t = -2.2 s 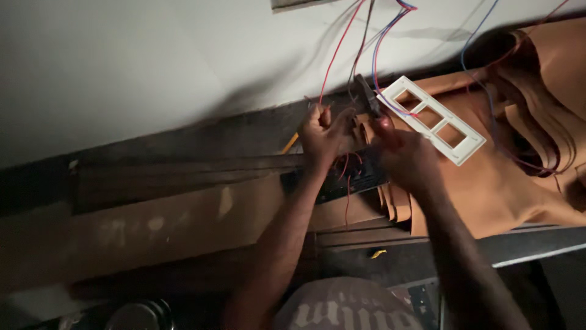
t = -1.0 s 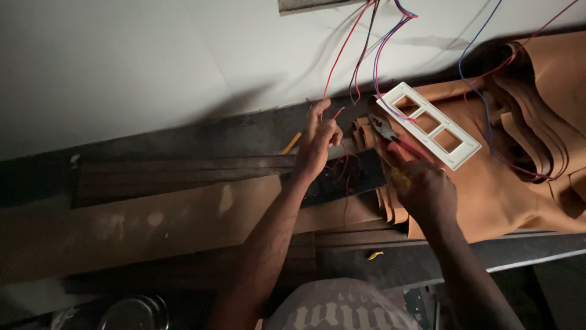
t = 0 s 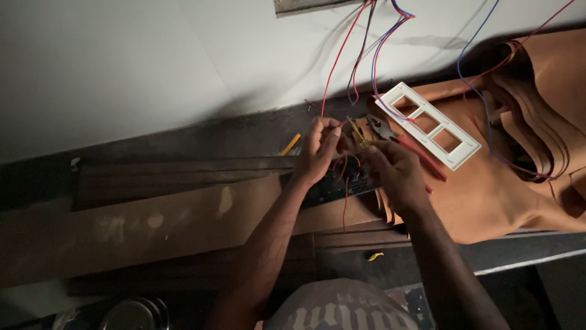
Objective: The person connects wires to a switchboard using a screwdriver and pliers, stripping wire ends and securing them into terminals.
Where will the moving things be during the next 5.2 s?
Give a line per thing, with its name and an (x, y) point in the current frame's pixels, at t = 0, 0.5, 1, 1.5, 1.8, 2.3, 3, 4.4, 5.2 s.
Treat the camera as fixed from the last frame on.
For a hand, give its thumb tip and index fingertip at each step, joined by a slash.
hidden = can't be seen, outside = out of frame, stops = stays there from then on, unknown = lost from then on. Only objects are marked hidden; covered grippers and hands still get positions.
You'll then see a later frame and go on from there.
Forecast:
red-handled pliers: (403, 147) (403, 147) (403, 147) (403, 147) (403, 147) (401, 143) (392, 161) (372, 141) (374, 141)
yellow tester screwdriver: (361, 139) (363, 140) (370, 135) (380, 145) (397, 141) (390, 176) stops
left hand: (337, 130)/(339, 128) (338, 129)/(339, 126) (338, 130)/(339, 127) (338, 132)/(340, 130) (336, 130)/(336, 128) (338, 130)/(338, 129) (344, 128)/(342, 127) (378, 151)/(346, 135) (369, 137)/(337, 140)
right hand: (370, 150)/(363, 150) (391, 143)/(369, 141) (381, 148)/(371, 149) (394, 148)/(388, 152) (400, 157)/(396, 151) (400, 153)/(409, 143) (386, 184)/(386, 190) (374, 148)/(386, 155) (368, 148)/(380, 150)

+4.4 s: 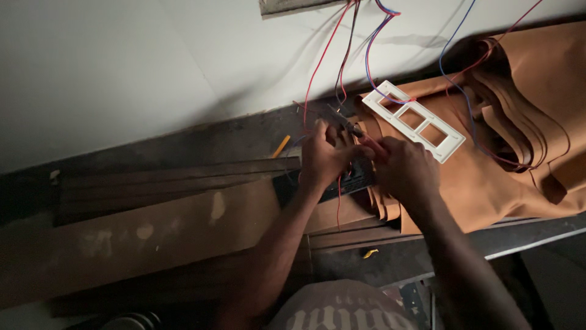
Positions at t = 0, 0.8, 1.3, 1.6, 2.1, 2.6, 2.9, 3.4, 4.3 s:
red-handled pliers: (364, 139) (366, 139) (414, 135) (408, 146) (382, 148) (366, 143) (365, 144) (363, 142) (409, 116)
long red wire: (317, 70) (333, 66) (317, 65) (319, 72) (316, 71) (315, 72) (316, 70) (315, 70) (349, 69)
left hand: (370, 149)/(339, 134) (361, 135)/(330, 140) (328, 119)/(327, 121) (333, 130)/(339, 134) (333, 128)/(336, 132) (332, 131)/(335, 129) (333, 131)/(335, 133) (329, 131)/(333, 133) (349, 136)/(341, 147)
right hand: (366, 146)/(378, 152) (361, 146)/(372, 148) (400, 150)/(409, 153) (396, 157)/(423, 152) (381, 170)/(373, 167) (372, 163)/(373, 164) (368, 161)/(370, 165) (366, 159)/(371, 164) (379, 130)/(370, 143)

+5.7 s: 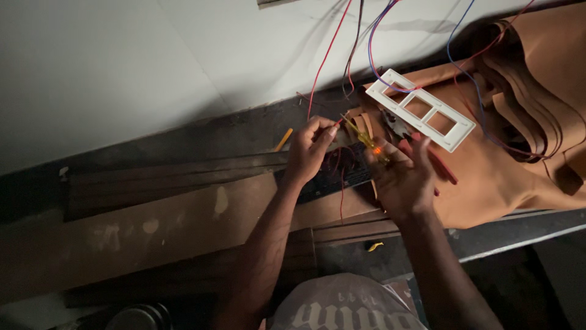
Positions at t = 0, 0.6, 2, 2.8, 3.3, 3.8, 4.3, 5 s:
yellow tester screwdriver: (364, 139) (367, 138) (386, 103) (348, 114) (357, 97) (388, 131) (360, 159) (357, 153)
long red wire: (322, 62) (324, 57) (312, 64) (312, 68) (313, 71) (312, 68) (316, 72) (329, 71)
left hand: (333, 129)/(336, 131) (331, 128)/(333, 130) (323, 131)/(329, 125) (326, 139)/(331, 137) (333, 136)/(336, 134) (328, 128)/(331, 127) (328, 127)/(327, 130) (338, 138)/(344, 133)
right hand: (424, 139)/(387, 143) (448, 142)/(377, 135) (403, 88)/(389, 96) (352, 52)/(351, 70) (370, 53)/(359, 72) (385, 119)/(388, 116) (374, 165)/(377, 164) (351, 161)/(356, 153)

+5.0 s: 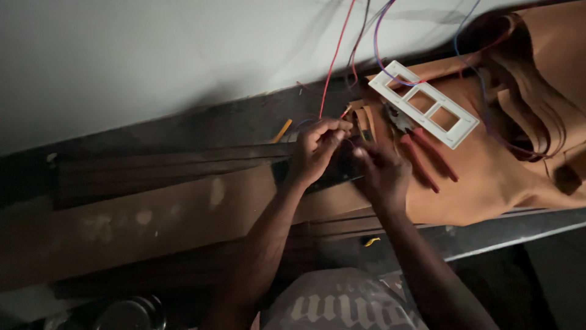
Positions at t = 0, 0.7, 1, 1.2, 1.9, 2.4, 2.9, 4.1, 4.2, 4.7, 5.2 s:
red-handled pliers: (417, 145) (417, 145) (417, 145) (417, 145) (417, 145) (417, 145) (417, 145) (407, 161) (406, 167) (393, 161) (391, 162)
yellow tester screwdriver: (364, 147) (377, 161) stops
long red wire: (333, 60) (334, 60) (332, 59) (332, 59) (334, 59) (329, 61) (320, 54) (335, 64) stops
left hand: (342, 131)/(348, 126) (345, 132)/(347, 125) (352, 135)/(354, 128) (350, 135)/(353, 127) (355, 145)/(353, 121) (333, 136)/(339, 126) (326, 134)/(341, 123) (358, 135)/(356, 138) (359, 138)/(361, 135) stops
right hand: (354, 154)/(359, 147) (404, 154)/(419, 134) (383, 165)/(388, 152) (339, 162)/(339, 156) (332, 144)/(338, 150) (331, 143)/(336, 139) (340, 140)/(346, 135) (401, 174)/(393, 185) (401, 187)/(409, 196) (386, 175)/(382, 164) (387, 176)/(386, 168)

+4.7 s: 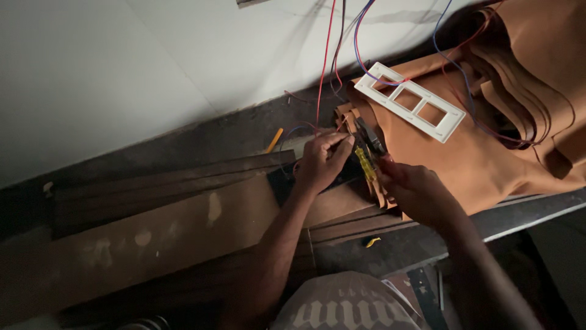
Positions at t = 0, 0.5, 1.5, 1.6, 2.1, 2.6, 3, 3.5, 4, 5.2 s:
red-handled pliers: (382, 160) (381, 162) (362, 137) (363, 138) (405, 113) (397, 134) (405, 145) stops
long red wire: (323, 68) (323, 68) (336, 62) (336, 64) (337, 69) (325, 67) (316, 70) (314, 65) (324, 64) (320, 69)
left hand: (350, 141)/(351, 139) (351, 140)/(352, 140) (379, 144)/(347, 142) (377, 140)/(345, 134) (369, 133)/(341, 144) (334, 142)/(340, 130) (319, 142)/(315, 141) (312, 131)/(307, 131) (312, 131)/(314, 131) (320, 131)/(321, 126)
right hand: (378, 175)/(374, 164) (379, 175)/(379, 168) (369, 138)/(374, 134) (371, 141)/(375, 138) (394, 108)/(389, 117) (396, 131)/(417, 136) (376, 150)/(381, 140) (324, 135)/(323, 128) (323, 141)/(325, 132) (323, 143)/(322, 132)

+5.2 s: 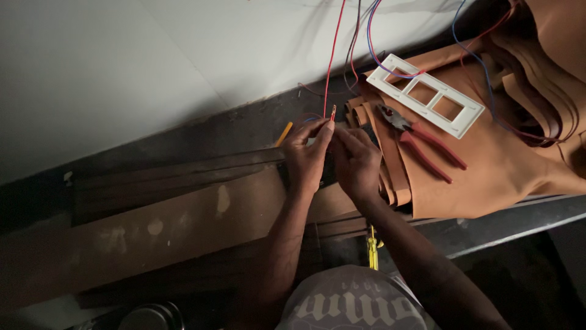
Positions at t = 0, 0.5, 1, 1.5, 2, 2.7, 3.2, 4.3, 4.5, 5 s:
red-handled pliers: (418, 140) (418, 140) (418, 140) (418, 140) (418, 140) (418, 140) (418, 140) (418, 140) (418, 140) (414, 124)
yellow tester screwdriver: (373, 249) (373, 249) (373, 249) (382, 224) (387, 103) (348, 99) (348, 100) (334, 196) (339, 191) (339, 191)
long red wire: (331, 60) (325, 61) (321, 62) (316, 60) (321, 54) (326, 55) (327, 58) (318, 54) (320, 51) (322, 50)
left hand: (330, 125)/(330, 120) (333, 127)/(333, 126) (330, 121)/(334, 122) (329, 128)/(333, 126) (334, 133)/(337, 129) (331, 136)/(334, 134) (330, 136)/(334, 134) (332, 127)/(336, 130) stops
right hand: (332, 138)/(332, 126) (333, 148)/(336, 131) (363, 224)/(386, 224) (401, 226)/(397, 210) (396, 94)/(386, 84) (356, 63)/(350, 77) (356, 64)/(348, 79) (336, 210)/(323, 204) (383, 161)/(392, 147) (425, 142)/(421, 141)

